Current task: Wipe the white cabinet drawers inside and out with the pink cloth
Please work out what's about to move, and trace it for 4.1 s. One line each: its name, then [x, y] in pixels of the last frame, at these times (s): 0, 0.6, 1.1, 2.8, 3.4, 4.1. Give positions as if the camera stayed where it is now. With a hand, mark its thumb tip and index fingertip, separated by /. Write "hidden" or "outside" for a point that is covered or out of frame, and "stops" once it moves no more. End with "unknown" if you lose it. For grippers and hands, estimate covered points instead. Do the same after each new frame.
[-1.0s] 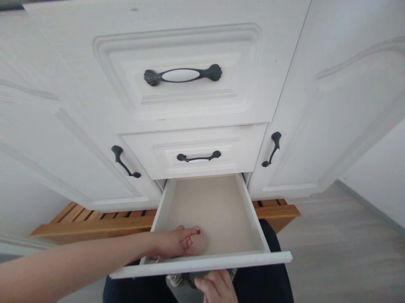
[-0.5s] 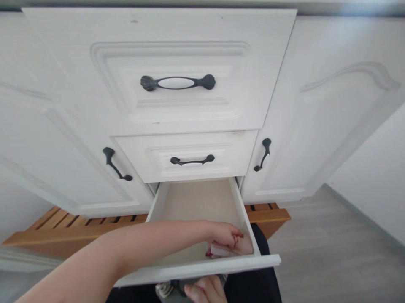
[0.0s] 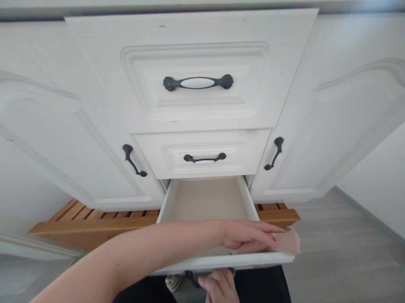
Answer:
pink cloth: [278, 242] [202, 261] [95, 257] [170, 182] [244, 182] [228, 203]
white drawer with black handle: [209, 263] [211, 265] [208, 253] [205, 193] stops
left hand: [277, 250]/[287, 240] [188, 273]/[210, 254] [100, 251]/[105, 238] [183, 185]/[167, 180] [242, 191]/[254, 184] [221, 206]/[237, 205]
right hand: [213, 282]/[200, 282] [213, 286]/[199, 282] [212, 272]/[197, 267] unknown

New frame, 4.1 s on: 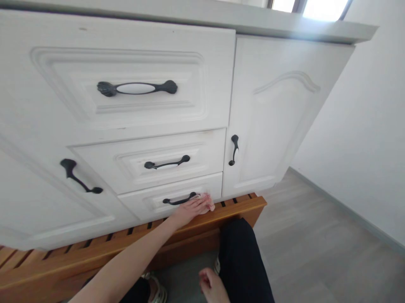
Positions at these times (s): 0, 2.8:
pink cloth: [202, 203] [148, 209]
left hand: [196, 208]/[211, 203] [149, 217]/[158, 212]
right hand: [202, 283]/[198, 276] [205, 301]/[196, 296]

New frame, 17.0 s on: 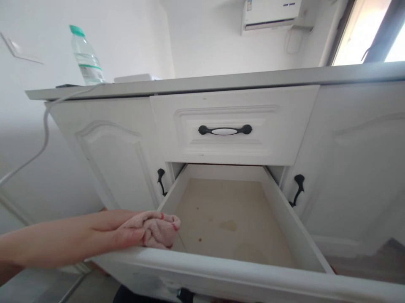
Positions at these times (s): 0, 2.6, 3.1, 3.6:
pink cloth: hidden [241, 178] [268, 177] [178, 174]

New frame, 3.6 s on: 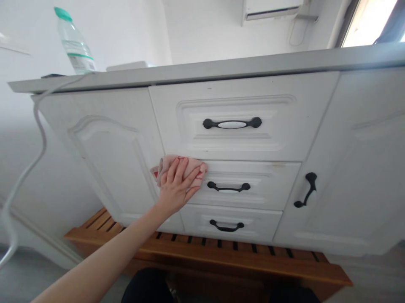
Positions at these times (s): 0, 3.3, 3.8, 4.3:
pink cloth: [180, 172] [192, 176] [180, 188] [192, 212]
left hand: [200, 186]/[202, 169] [208, 193]/[216, 181] [200, 194]/[196, 181] [207, 218]/[206, 206]
right hand: [181, 180]/[177, 177] [210, 267]/[210, 264] [215, 302]/[217, 289] outside/[228, 283]

